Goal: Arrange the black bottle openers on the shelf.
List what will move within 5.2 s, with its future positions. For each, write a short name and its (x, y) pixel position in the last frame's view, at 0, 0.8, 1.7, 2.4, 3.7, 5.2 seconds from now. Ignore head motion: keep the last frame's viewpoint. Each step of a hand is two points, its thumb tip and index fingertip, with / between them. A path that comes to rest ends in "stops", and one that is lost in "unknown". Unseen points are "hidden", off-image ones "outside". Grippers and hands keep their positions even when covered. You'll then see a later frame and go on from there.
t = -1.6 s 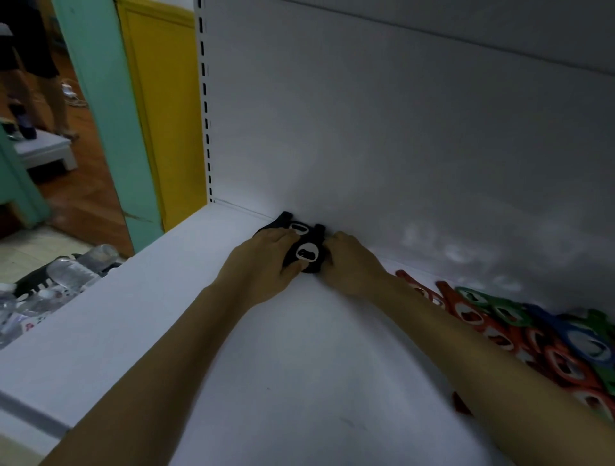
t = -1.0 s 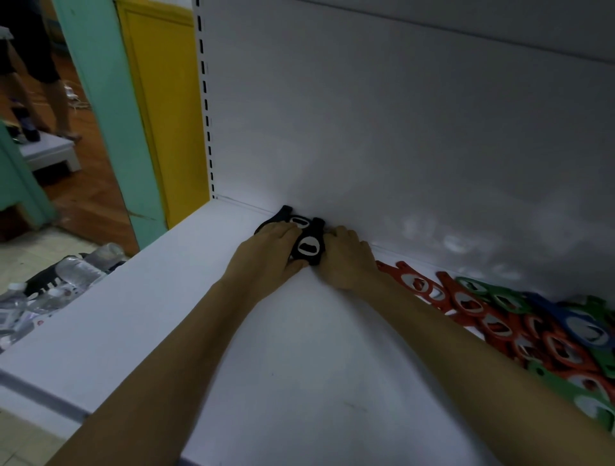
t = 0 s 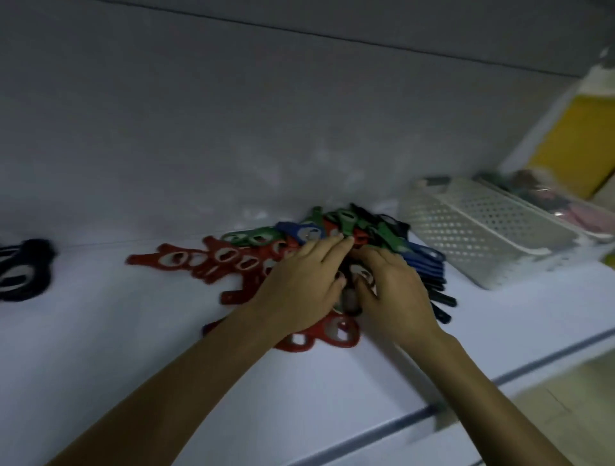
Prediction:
stack of black bottle openers: (354, 281) (343, 242) (360, 272) (369, 285) (334, 254) (342, 268)
left hand: (344, 272)/(351, 230) (363, 244)/(373, 249) (367, 263)/(382, 265) (384, 285)/(392, 288) (353, 250)/(357, 256) (349, 243)/(364, 249)
right hand: (358, 279)/(350, 249) (355, 271)/(350, 270) (422, 298)/(419, 303) (410, 269)/(404, 266) (390, 282)/(401, 282) (363, 279)/(356, 274)

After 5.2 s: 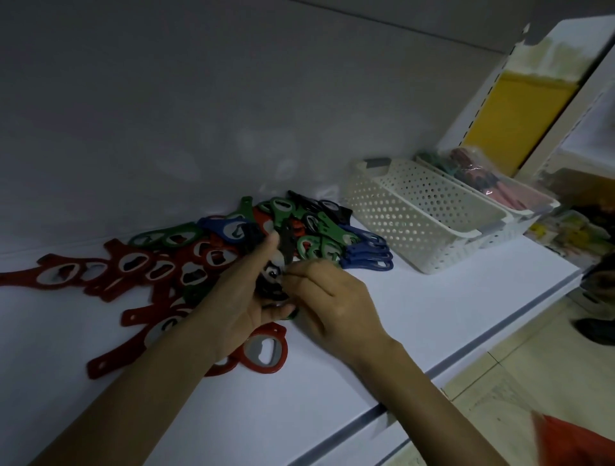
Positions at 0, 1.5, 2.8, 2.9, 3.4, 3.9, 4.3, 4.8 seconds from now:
stack of black bottle openers: (271, 269) (231, 236) outside outside outside outside outside outside
left hand: (275, 242)/(298, 245) (262, 231)/(262, 236) outside outside outside outside outside outside
right hand: (295, 280)/(288, 275) (312, 204)/(311, 206) outside outside outside outside outside outside

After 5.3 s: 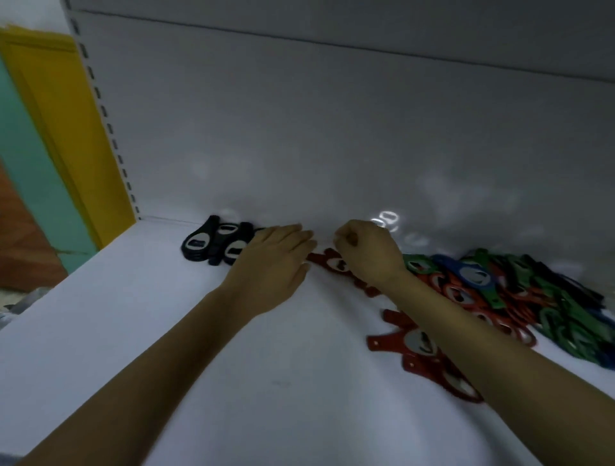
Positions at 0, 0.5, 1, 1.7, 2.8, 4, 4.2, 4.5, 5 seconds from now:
stack of black bottle openers: (273, 245) (289, 242) stops
stack of black bottle openers: hidden hidden hidden hidden (505, 276) (495, 265) (490, 262) stops
left hand: (301, 268)/(307, 246) (510, 309)/(521, 274) (535, 322)/(532, 288) (535, 321)/(532, 289) (501, 283)/(511, 259) (497, 265)/(506, 265) (493, 264)/(498, 257) (477, 261)/(494, 265) (496, 256)/(491, 245)
right hand: (339, 236)/(336, 240) (566, 278)/(576, 268) (589, 286)/(571, 290) (586, 292)/(581, 284) (575, 290)/(582, 304) (564, 302)/(571, 308) (564, 299)/(564, 291) (554, 293)/(577, 305) (573, 301)/(579, 312)

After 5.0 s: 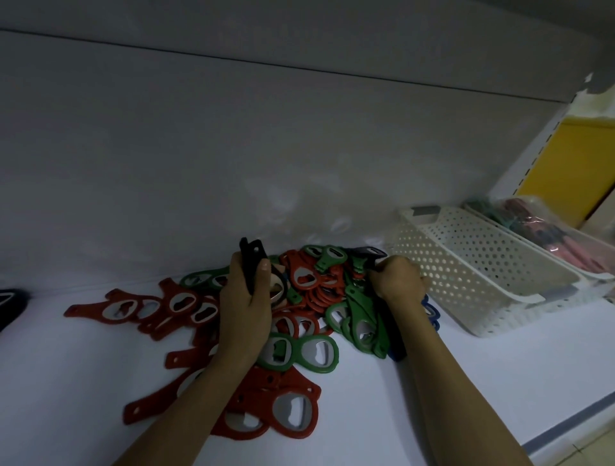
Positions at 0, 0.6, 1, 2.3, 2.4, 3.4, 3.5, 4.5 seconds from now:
stack of black bottle openers: (259, 269) (261, 267) (262, 266) (266, 279) (267, 279) (286, 272) (288, 272) (128, 284)
left hand: (265, 259)/(264, 248) (260, 249)/(257, 239) (267, 252)/(269, 242) (266, 256)/(284, 260) (266, 256)/(285, 260) (291, 276)/(292, 260) (293, 277)/(292, 262) (139, 278)/(149, 253)
right hand: (373, 271)/(380, 279) (379, 238)/(376, 232) (282, 259)/(270, 254) (353, 253)/(369, 268) (362, 241)/(373, 257) (326, 237)/(311, 234) (320, 240)/(306, 235) (310, 242)/(299, 235)

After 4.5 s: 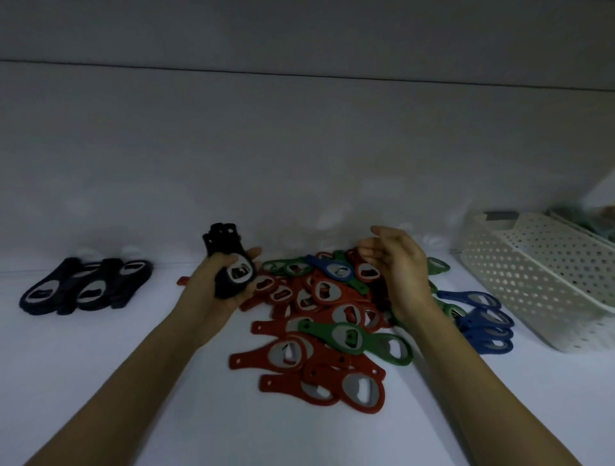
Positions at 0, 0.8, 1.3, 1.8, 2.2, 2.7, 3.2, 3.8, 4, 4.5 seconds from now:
stack of black bottle openers: (229, 261) (251, 276) (343, 273) (327, 265) (305, 258) (304, 258) (304, 258) (296, 276) (249, 277) (156, 280)
pile of colored bottle openers: (332, 312) (335, 318) (361, 319) (347, 318) (350, 317) (350, 318) (351, 318) (363, 302) stops
left hand: (237, 257)/(245, 237) (268, 283)/(267, 264) (356, 281)/(356, 271) (345, 271)/(343, 253) (323, 262)/(322, 255) (321, 264)/(321, 255) (322, 263)/(321, 255) (309, 296)/(319, 280) (235, 276)/(255, 273) (156, 294)/(153, 263)
right hand: (380, 238)/(370, 231) (344, 268)/(350, 246) (440, 266)/(436, 252) (350, 289)/(344, 264) (390, 271)/(388, 258) (394, 268)/(387, 247) (421, 259)/(414, 252) (277, 267)/(271, 257) (240, 246)/(229, 257) (158, 245)/(151, 261)

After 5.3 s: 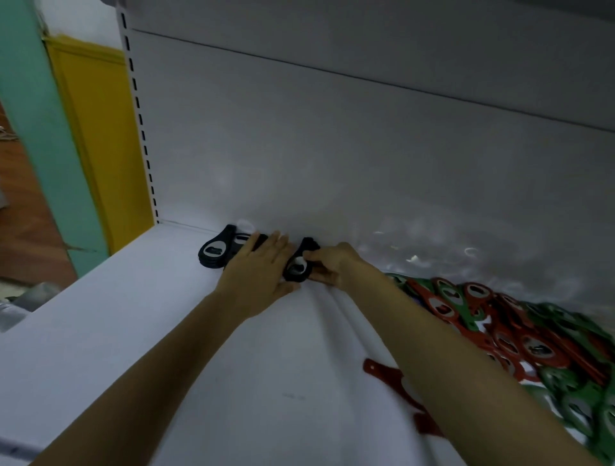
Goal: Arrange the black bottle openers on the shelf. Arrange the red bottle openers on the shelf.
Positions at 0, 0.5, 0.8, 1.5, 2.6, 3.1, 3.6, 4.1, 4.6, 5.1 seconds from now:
bunch of red bottle openers: hidden hidden hidden (417, 359) (408, 332) (380, 311) (387, 314) (394, 317) (380, 310) (394, 319)
red bottle opener: hidden hidden hidden hidden hidden hidden (459, 333) (400, 322) (381, 315) hidden
red bottle opener: hidden hidden hidden hidden hidden hidden hidden hidden (422, 306) (410, 320)
pile of colored bottle openers: (509, 336) (509, 336) (509, 336) (511, 352) (569, 344) stops
left hand: (298, 279)/(290, 237) (295, 275)/(289, 241) (316, 286)/(308, 244) (438, 394)/(438, 339) (394, 282)/(398, 280) (393, 298)/(411, 299) unknown
right hand: (301, 260)/(308, 259) (295, 262)/(301, 262) (336, 286)/(328, 288) (439, 390)/(441, 342) (440, 340)/(438, 333) (468, 327)/(466, 318) (478, 315)/(474, 282) (440, 304)/(431, 304) (442, 319)/(437, 311) (422, 312)/(420, 312)

